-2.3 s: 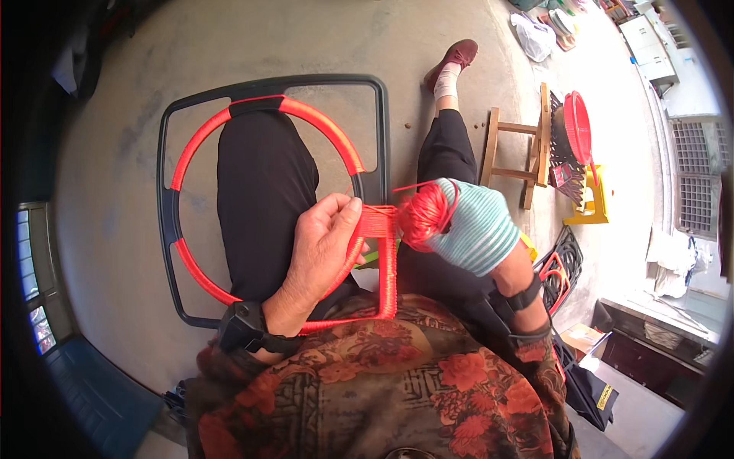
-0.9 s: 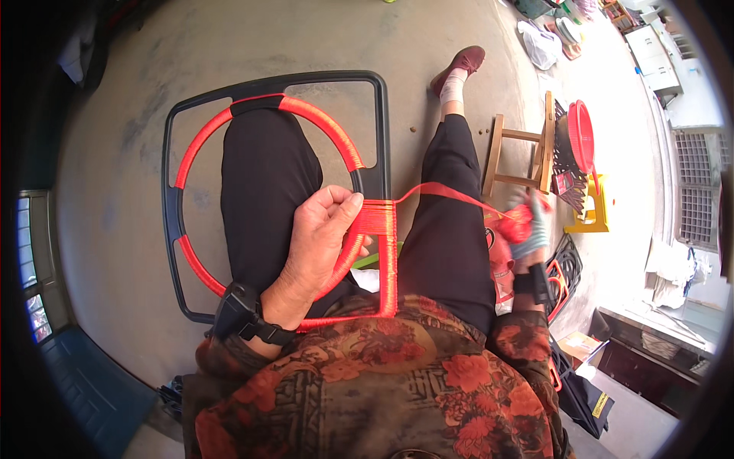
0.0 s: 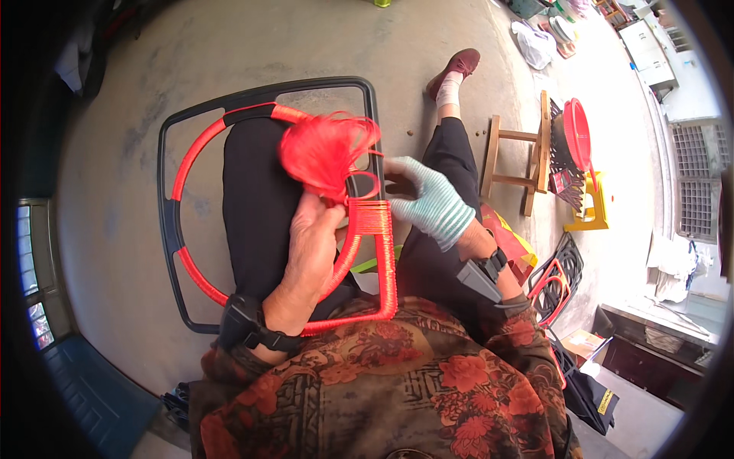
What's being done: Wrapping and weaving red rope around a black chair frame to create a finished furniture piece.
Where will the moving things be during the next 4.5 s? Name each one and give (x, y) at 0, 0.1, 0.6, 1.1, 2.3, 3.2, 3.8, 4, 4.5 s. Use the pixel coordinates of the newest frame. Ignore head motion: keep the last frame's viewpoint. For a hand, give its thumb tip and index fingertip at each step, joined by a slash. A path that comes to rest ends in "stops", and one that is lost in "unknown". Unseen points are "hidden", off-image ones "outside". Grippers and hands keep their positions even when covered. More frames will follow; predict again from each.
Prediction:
bundle of red rope: (325, 155) (316, 169) (553, 187) (416, 249) (417, 222) (330, 218) (452, 144) (476, 193) (480, 217)
left hand: (340, 204)/(347, 179) (348, 207)/(359, 187) (349, 194)/(351, 180) (354, 203)/(357, 194) (339, 199)/(351, 187) (345, 213)/(352, 202) (339, 203)/(325, 183) (340, 200)/(336, 198) (336, 195)/(333, 194)
right hand: (383, 198)/(379, 176) (368, 203)/(363, 176) (587, 202)/(565, 171) (396, 205)/(388, 200) (421, 224)/(416, 206) (366, 228)/(364, 181) (446, 157)/(450, 134) (473, 201)/(477, 189) (493, 188)/(479, 176)

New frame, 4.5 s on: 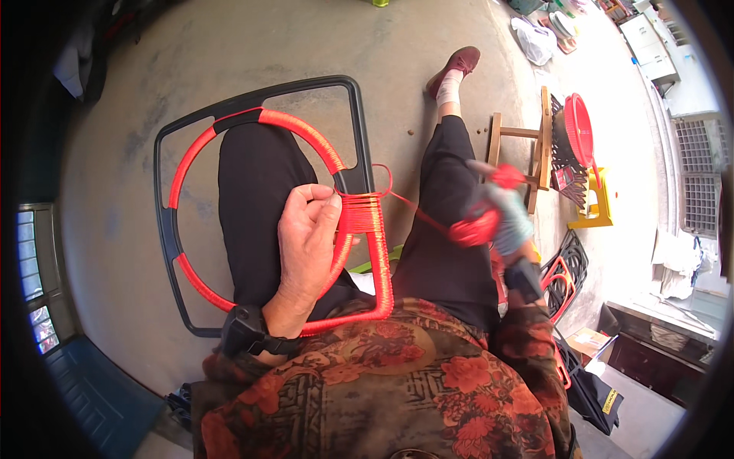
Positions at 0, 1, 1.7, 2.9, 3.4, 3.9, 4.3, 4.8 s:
bundle of red rope: (482, 215) (439, 224) (459, 199) (467, 150) (500, 191) (405, 95) (563, 245) (421, 231)
left hand: (335, 196)/(333, 194) (324, 183)/(334, 184) (338, 194)/(344, 199) (347, 196)/(356, 206) (357, 205)/(364, 211) (356, 209)/(363, 212) (349, 197)/(356, 189) (351, 204)/(359, 202)
right hand: (494, 185)/(480, 174) (448, 193)/(438, 199) (451, 172)/(459, 166) (518, 132)/(487, 122) (514, 154)/(499, 151) (388, 81)/(390, 85) (551, 221)/(554, 223) (402, 204)/(392, 215)

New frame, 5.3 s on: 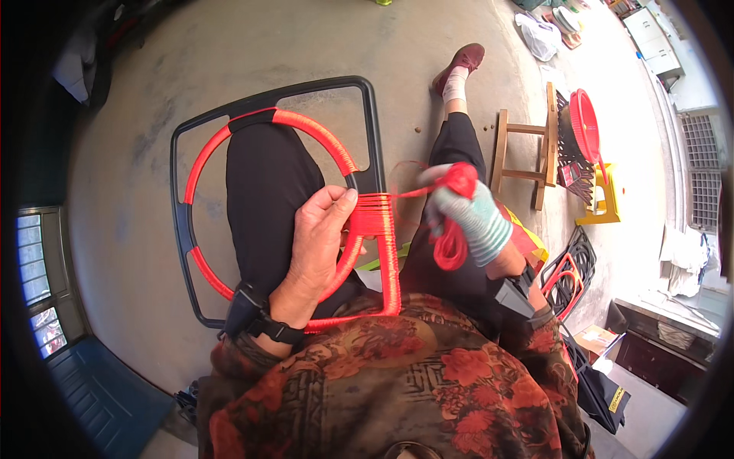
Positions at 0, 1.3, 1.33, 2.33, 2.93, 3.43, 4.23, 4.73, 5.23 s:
black chair frame with red-wrapped ring: (281, 207) (280, 206) (283, 207) (279, 209) (280, 211) (285, 221) (280, 236) (286, 211) (272, 219)
bundle of red rope: (454, 218) (436, 156) (438, 162) (433, 204) (413, 222) (416, 244) (484, 203) (333, 172) (428, 177)
left hand: (352, 194)/(357, 202) (338, 204)/(333, 186) (341, 200)/(342, 190) (347, 189)/(359, 195) (356, 202)/(362, 209) (362, 213)/(368, 224) (358, 215)/(368, 224) (346, 206)/(356, 186) (350, 206)/(360, 212)
right hand: (435, 199)/(425, 190) (404, 182)/(409, 153) (418, 179)/(424, 152) (447, 169)/(431, 170) (388, 202)/(390, 206) (397, 214)/(392, 215) (480, 203)/(488, 180) (416, 193)/(416, 184) (433, 184)/(441, 162)

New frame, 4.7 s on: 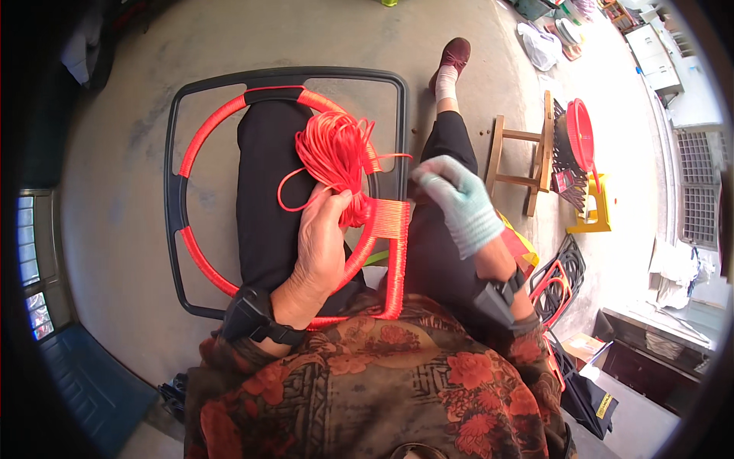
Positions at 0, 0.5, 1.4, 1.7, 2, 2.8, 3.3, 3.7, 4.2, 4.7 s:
black chair frame with red-wrapped ring: (287, 195) (272, 203) (271, 203) stops
bundle of red rope: (336, 160) (427, 171) (433, 217) (416, 225) (514, 217) (327, 206) (399, 157) (514, 205) (413, 220) (429, 204)
left hand: (347, 193)/(358, 174) (351, 194)/(360, 201) (357, 198)/(357, 196) (354, 196)/(355, 198) (342, 190)/(346, 201) (339, 196)/(345, 190) (344, 199)/(318, 171) (345, 188)/(357, 202) (331, 181)/(348, 186) (343, 196)/(351, 204)
right hand: (416, 185)/(416, 177) (433, 177)/(441, 158) (415, 205)/(411, 202) (394, 229)/(399, 217) (551, 179)/(533, 180) (365, 208)/(367, 161) (407, 155)/(408, 129) (521, 179)/(520, 183) (403, 196)/(390, 195) (440, 161)/(432, 178)

